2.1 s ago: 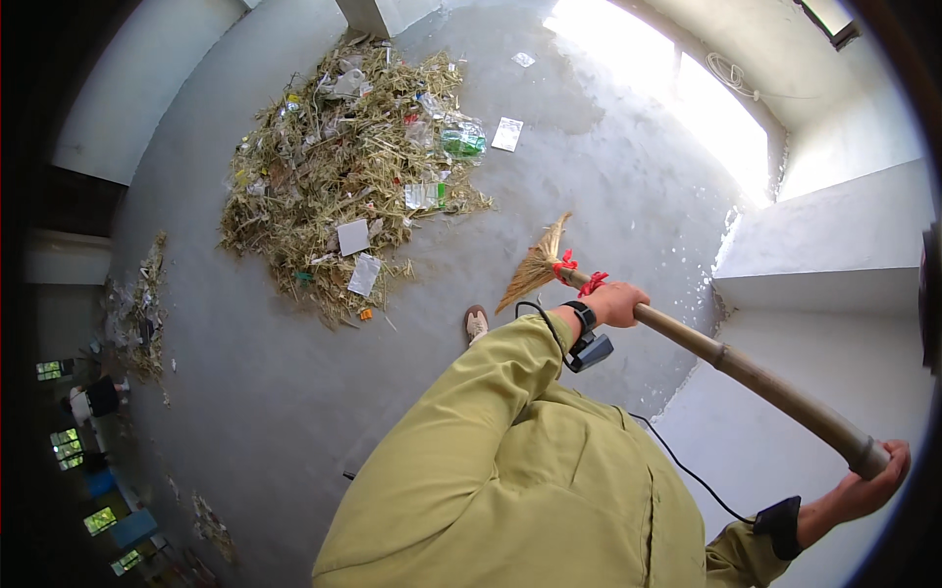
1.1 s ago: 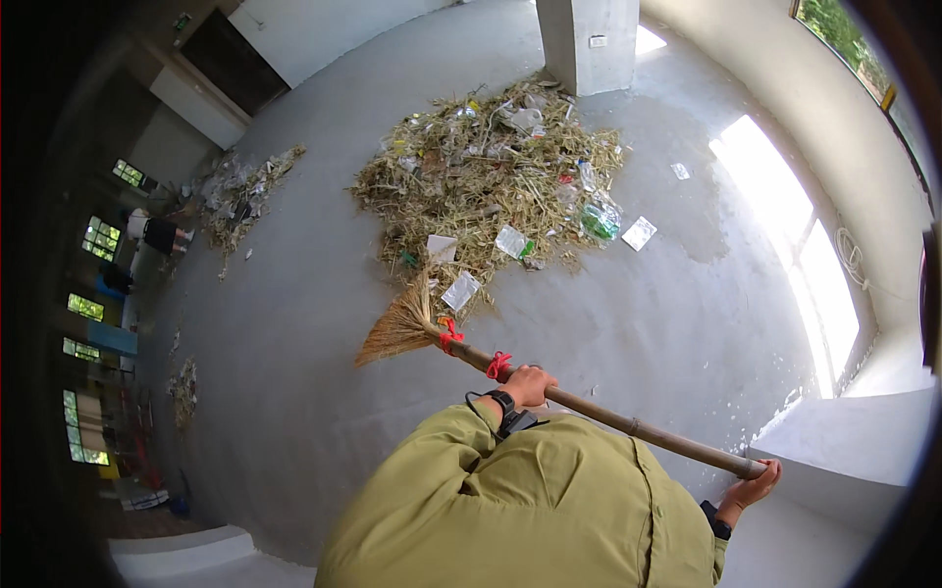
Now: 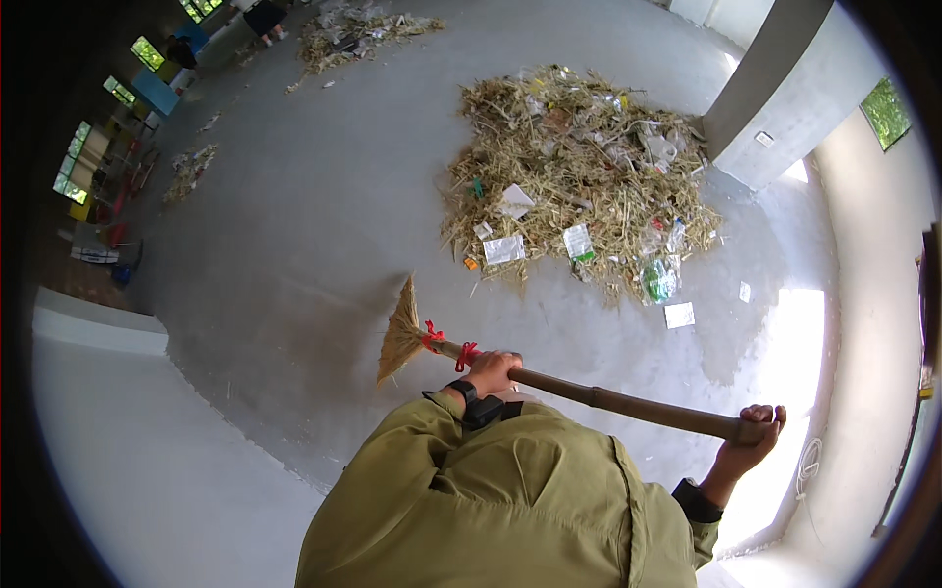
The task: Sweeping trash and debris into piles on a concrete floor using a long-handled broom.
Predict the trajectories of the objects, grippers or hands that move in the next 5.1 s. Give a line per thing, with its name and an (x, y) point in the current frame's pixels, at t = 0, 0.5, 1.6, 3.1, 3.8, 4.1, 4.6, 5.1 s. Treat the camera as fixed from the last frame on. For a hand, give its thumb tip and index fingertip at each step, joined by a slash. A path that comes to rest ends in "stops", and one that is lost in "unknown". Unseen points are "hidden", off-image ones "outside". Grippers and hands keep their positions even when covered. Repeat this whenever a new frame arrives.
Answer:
straw broom with bamboo handle: (542, 381) (556, 362) (720, 342) (656, 216) (682, 216) (698, 270) (660, 286) (616, 282)
left hand: (518, 378)/(516, 372) (526, 374)/(522, 369) (689, 357)/(696, 346) (623, 242)/(627, 235) (659, 235)/(663, 231) (676, 284)/(673, 272) (641, 308)/(637, 295) (579, 309)/(570, 302)
right hand: (776, 424)/(777, 405) (791, 343)/(781, 354) (901, 360)/(896, 358) (855, 229)/(848, 247) (906, 314)/(897, 275) (905, 350)/(901, 334) (878, 283)/(872, 288) (824, 215)/(815, 219)

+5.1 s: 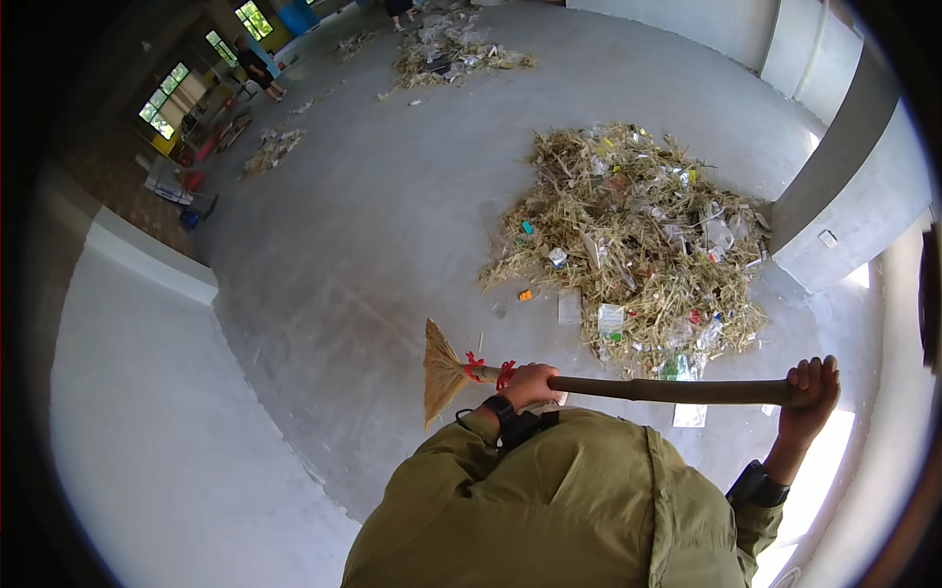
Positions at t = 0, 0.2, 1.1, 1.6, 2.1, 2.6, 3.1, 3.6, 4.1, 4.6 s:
straw broom with bamboo handle: (581, 385) (546, 375) (636, 356) (623, 377) (543, 351) (599, 342) (593, 412) (541, 481) (541, 484) (588, 527)
left hand: (559, 393)/(553, 384) (522, 388)/(515, 378) (617, 356)/(618, 352) (604, 382)/(603, 369) (517, 355)/(516, 349) (578, 345)/(581, 344) (584, 414)/(585, 402) (534, 472)/(537, 458) (539, 470)/(545, 459) (581, 511)/(591, 503)
right hand: (836, 369)/(825, 370) (778, 343)/(763, 347) (811, 486)/(811, 466) (842, 444)/(834, 438) (743, 376)/(732, 356) (772, 440)/(769, 428) (770, 566)/(773, 553) outside outside unknown

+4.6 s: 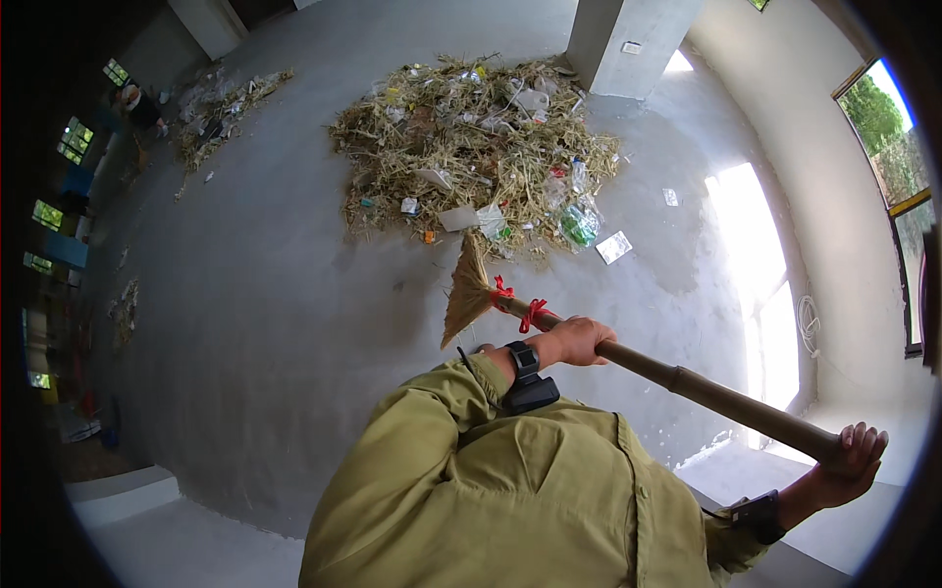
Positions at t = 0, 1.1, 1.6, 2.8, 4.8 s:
straw broom with bamboo handle: (626, 357) (647, 402) (561, 344) (681, 440) (756, 383)
left hand: (604, 362)/(606, 349) (612, 404)/(618, 399) (525, 334)/(537, 332) (650, 434)/(655, 430) (725, 391)/(727, 384)
right hand: (874, 460)/(873, 441) (868, 515)/(864, 504) (782, 492)/(769, 497) unknown

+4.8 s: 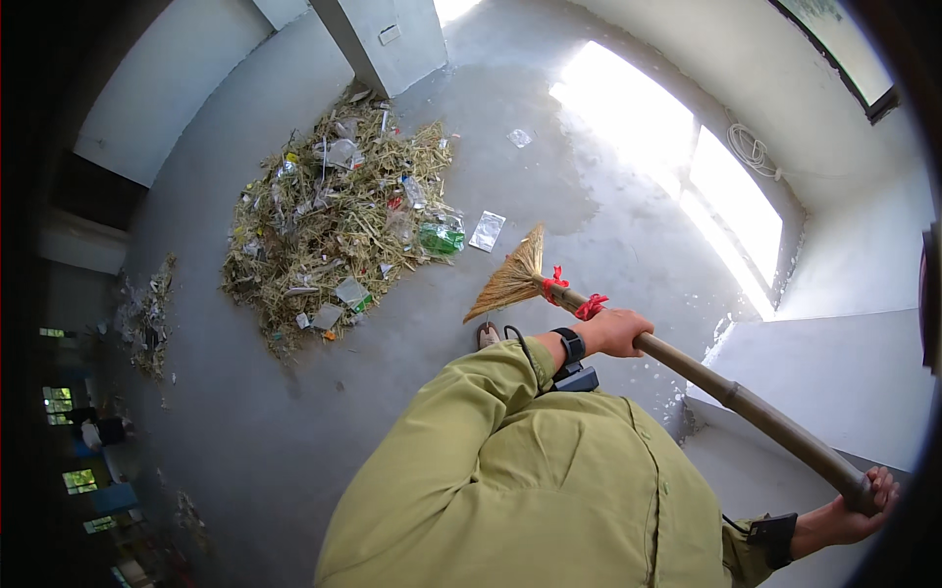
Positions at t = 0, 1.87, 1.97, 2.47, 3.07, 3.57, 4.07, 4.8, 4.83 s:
straw broom with bamboo handle: (652, 347) (582, 327) (551, 330) (458, 341) (511, 299) (625, 206) (600, 202) (536, 262) (535, 264)
left hand: (637, 352)/(638, 340) (568, 340)/(569, 330) (541, 342)/(541, 331) (451, 352)/(456, 346) (491, 313)/(488, 311) (608, 225)/(608, 214) (569, 237)/(568, 231) (528, 280)/(525, 273) (530, 282)/(526, 274)

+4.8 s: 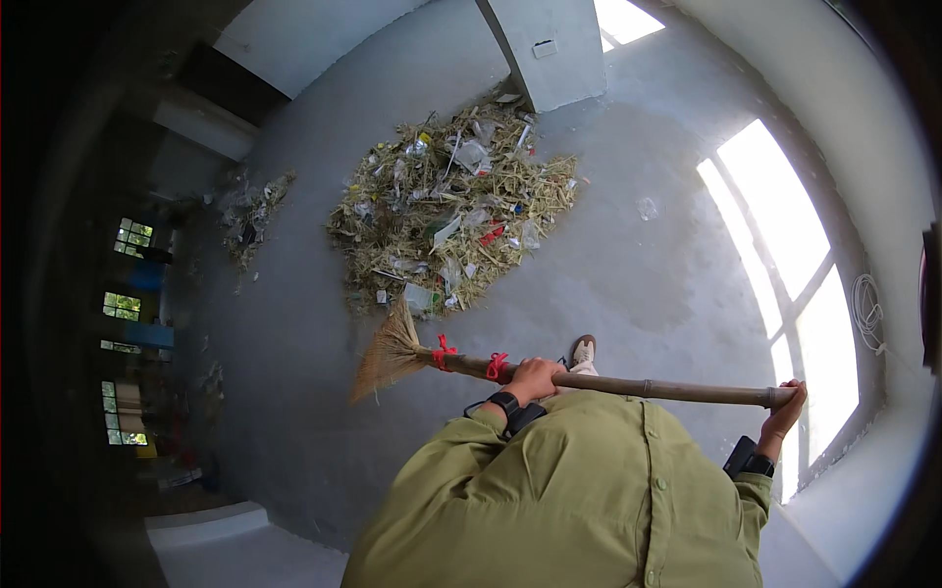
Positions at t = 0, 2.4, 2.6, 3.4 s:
straw broom with bamboo handle: (567, 379) (626, 187) (627, 212) (574, 360)
left hand: (560, 387)/(562, 377) (618, 192)/(611, 186) (619, 223)/(614, 217) (574, 384)/(569, 391)

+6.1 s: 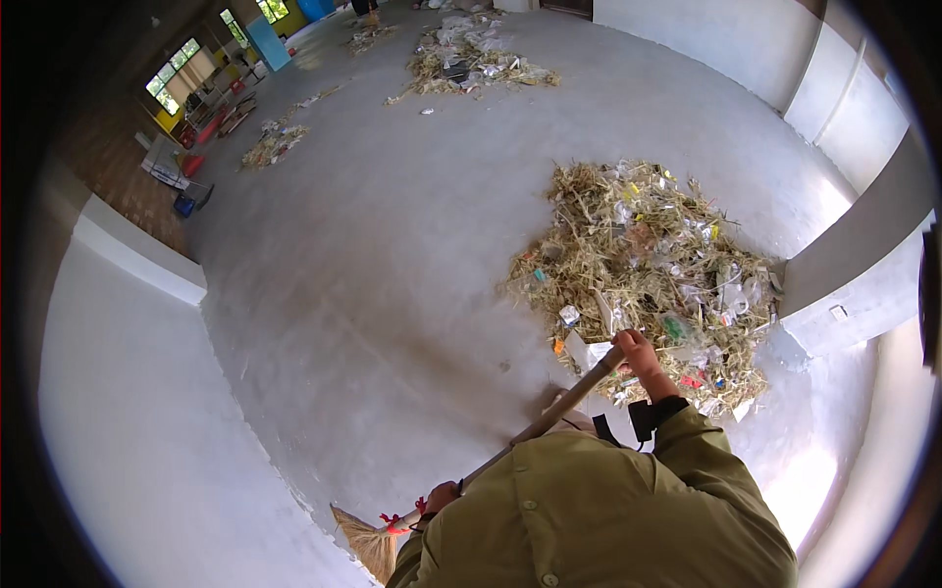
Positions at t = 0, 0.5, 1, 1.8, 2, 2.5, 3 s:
straw broom with bamboo handle: (493, 465) (463, 394) (449, 375) (472, 326) (513, 340) (630, 401) (564, 337)
right hand: (620, 333)/(614, 341) (553, 264)/(550, 269) (598, 262)/(598, 258) (653, 319)/(641, 327) (716, 369)/(703, 377) unknown

